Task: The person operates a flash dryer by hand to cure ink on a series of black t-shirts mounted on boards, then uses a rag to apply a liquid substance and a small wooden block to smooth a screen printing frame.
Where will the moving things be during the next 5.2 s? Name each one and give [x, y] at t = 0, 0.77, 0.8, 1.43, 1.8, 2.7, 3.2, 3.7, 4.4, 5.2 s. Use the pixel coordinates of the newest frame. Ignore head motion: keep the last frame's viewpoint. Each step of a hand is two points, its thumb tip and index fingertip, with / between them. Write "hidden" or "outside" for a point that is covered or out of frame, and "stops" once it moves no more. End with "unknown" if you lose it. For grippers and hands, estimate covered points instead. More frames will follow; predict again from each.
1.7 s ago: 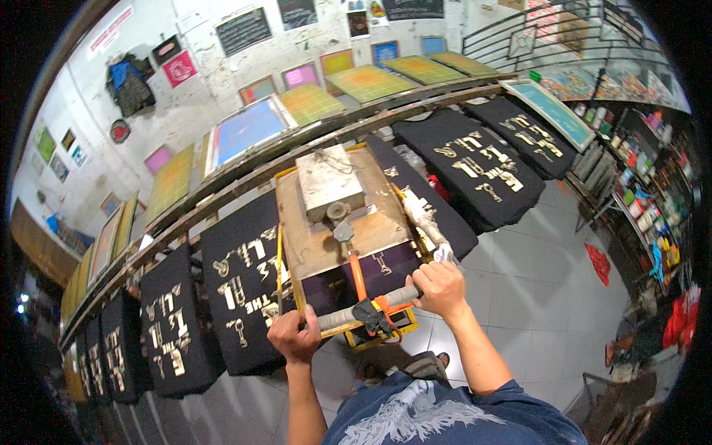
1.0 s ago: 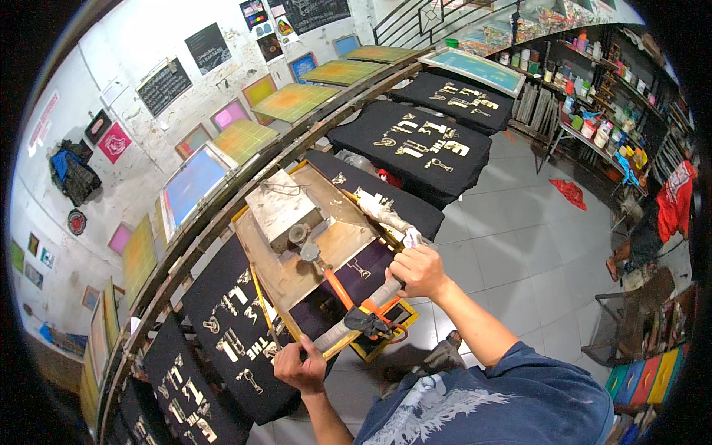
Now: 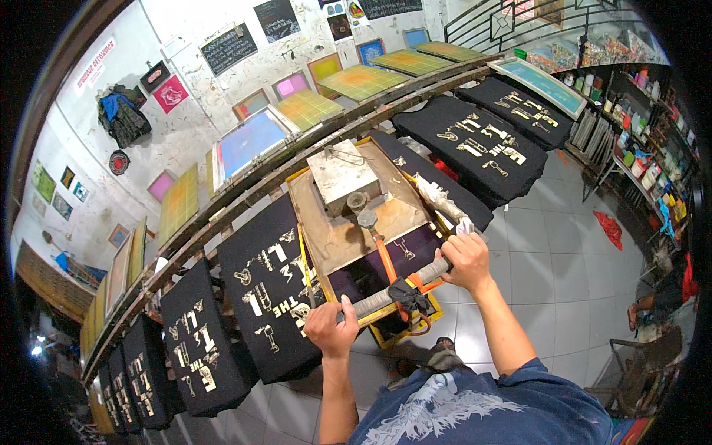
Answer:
metal flash dryer with yellow frame: [362, 211] [363, 211] [364, 211] [364, 211] [363, 211] [363, 211] [363, 212] [373, 210] [459, 197] [459, 193]
left hand: [344, 298]/[342, 312] [343, 299]/[341, 312] [343, 299]/[341, 312] [343, 298]/[341, 311] [343, 298]/[341, 311] [343, 298]/[342, 312] [342, 300]/[340, 313] [341, 301]/[343, 319] [530, 257]/[518, 274] [550, 227]/[538, 231]
right hand: [441, 258]/[447, 255] [441, 257]/[447, 256] [441, 257]/[447, 256] [441, 260]/[446, 255] [440, 258]/[447, 255] [440, 257]/[448, 256] [441, 263]/[447, 259] [443, 269]/[450, 256] [523, 205]/[525, 193] [521, 164]/[526, 157]

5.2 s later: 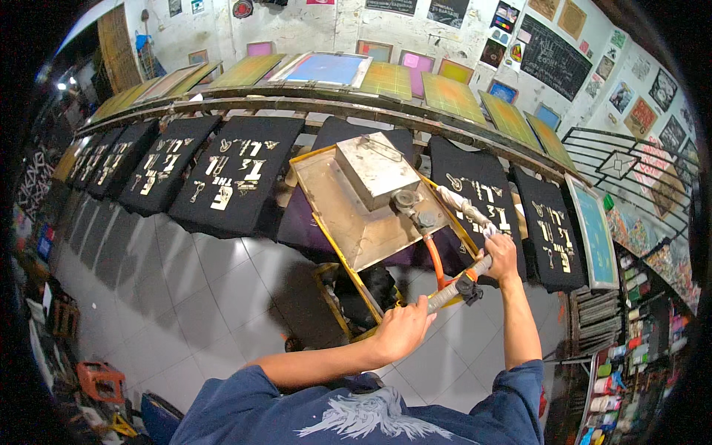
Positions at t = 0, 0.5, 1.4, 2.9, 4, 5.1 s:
metal flash dryer with yellow frame: [389, 214] [380, 205] [411, 224] [418, 224] stops
left hand: [432, 316]/[418, 307] [435, 308]/[419, 294] [451, 319]/[424, 330] [443, 327]/[421, 334] stops

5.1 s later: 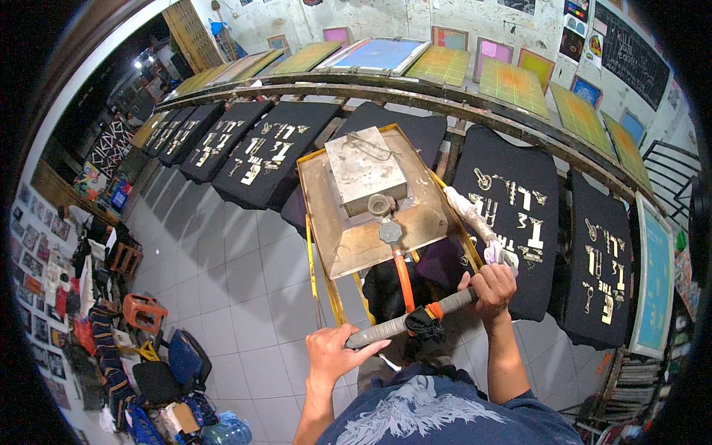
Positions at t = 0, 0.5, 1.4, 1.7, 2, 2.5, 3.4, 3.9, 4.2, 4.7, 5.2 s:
metal flash dryer with yellow frame: [383, 218] [381, 220] [328, 213] stops
left hand: [385, 341]/[355, 337] [382, 343]/[352, 338] [344, 322]/[315, 323] [322, 315]/[310, 324] [319, 312]/[310, 323] stops
right hand: [465, 275]/[478, 287] [467, 276]/[477, 289] [415, 262]/[425, 259] stops

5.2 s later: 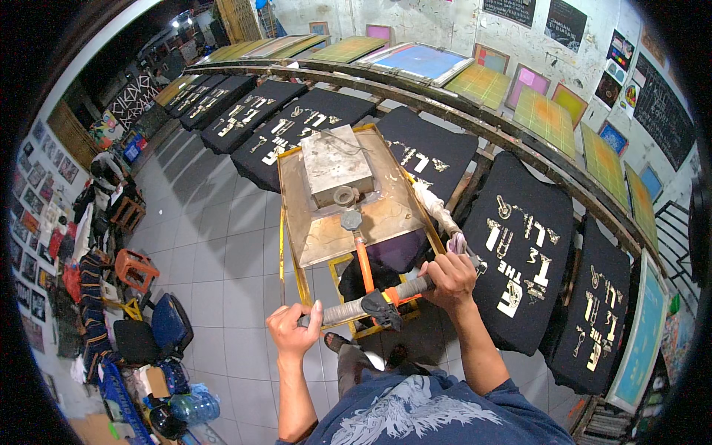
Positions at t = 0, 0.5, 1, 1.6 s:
metal flash dryer with yellow frame: [348, 209] [349, 209] [350, 209] [352, 190]
left hand: [317, 304]/[309, 317] [318, 304]/[309, 318] [316, 309]/[308, 322] [268, 258]/[262, 261]
right hand: [422, 273]/[431, 275] [422, 272]/[432, 276] [423, 271]/[436, 280] [382, 286]/[387, 297]

